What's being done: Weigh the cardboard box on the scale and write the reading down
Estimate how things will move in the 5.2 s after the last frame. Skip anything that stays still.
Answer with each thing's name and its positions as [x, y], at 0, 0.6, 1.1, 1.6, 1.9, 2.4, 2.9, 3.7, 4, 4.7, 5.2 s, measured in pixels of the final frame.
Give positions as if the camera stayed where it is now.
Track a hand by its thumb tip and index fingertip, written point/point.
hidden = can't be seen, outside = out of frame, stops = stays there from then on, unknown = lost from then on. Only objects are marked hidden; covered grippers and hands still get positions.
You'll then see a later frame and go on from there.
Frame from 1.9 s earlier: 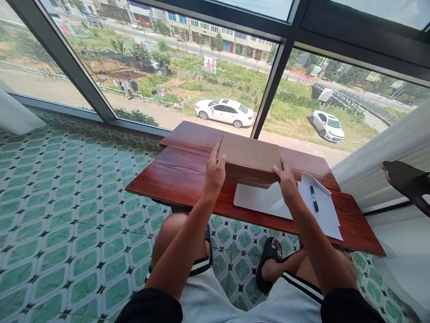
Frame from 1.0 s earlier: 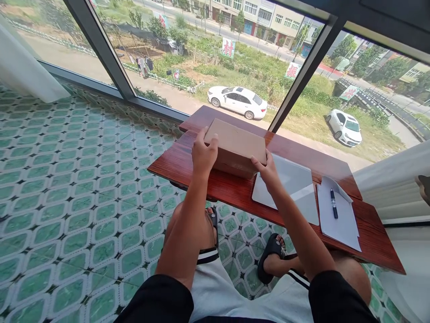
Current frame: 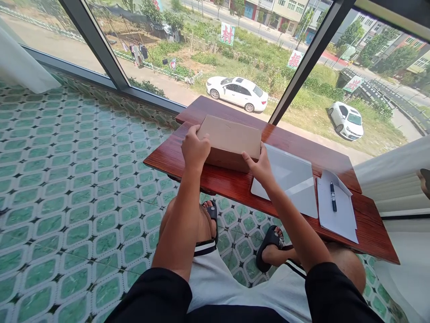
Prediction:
black pen: [333, 196] [333, 196] [333, 196] [333, 196] [333, 196] [337, 193] [359, 195] [356, 192] stops
left hand: [207, 137]/[202, 126] [219, 136]/[217, 116] [267, 168]/[276, 163] [338, 245]/[350, 248] [341, 250]/[345, 249] [339, 246]/[342, 243] stops
right hand: [243, 152]/[258, 139] [258, 152]/[272, 140] [311, 165]/[306, 159] [330, 183]/[333, 184] [324, 187]/[328, 186] [337, 188]/[330, 183] [343, 182]/[333, 185] [330, 184]/[332, 193] stops

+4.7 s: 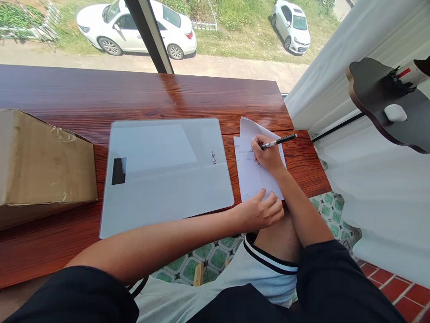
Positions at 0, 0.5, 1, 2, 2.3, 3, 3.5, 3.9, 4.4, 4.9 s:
black pen: [277, 142] [277, 142] [277, 140] [256, 157] [255, 161] stops
left hand: [274, 213]/[278, 206] [275, 215]/[279, 206] [274, 214]/[279, 206] [274, 216]/[278, 209] [271, 223]/[275, 215] unknown
right hand: [251, 140]/[258, 151] [252, 140]/[259, 152] [253, 140]/[260, 151] [260, 142]/[249, 140] [259, 141]/[247, 138] [249, 139]/[246, 133] [232, 146]/[232, 142] [146, 151]/[142, 131] outside/[62, 141] [7, 176]/[54, 146]

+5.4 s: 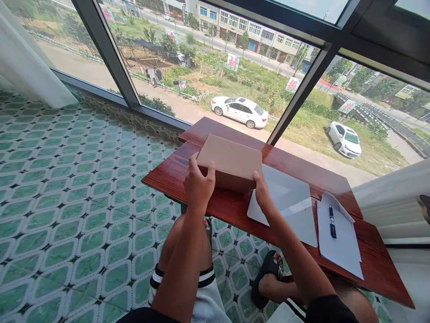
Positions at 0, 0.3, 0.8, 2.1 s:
cardboard box: [230, 163] [237, 161] [264, 163] [308, 186]
left hand: [212, 162]/[200, 152] [219, 162]/[205, 150] [239, 169]/[235, 154] [276, 189]/[280, 178]
right hand: [256, 171]/[253, 164] [266, 169]/[262, 162] [295, 180]/[284, 173] [338, 206]/[327, 194]

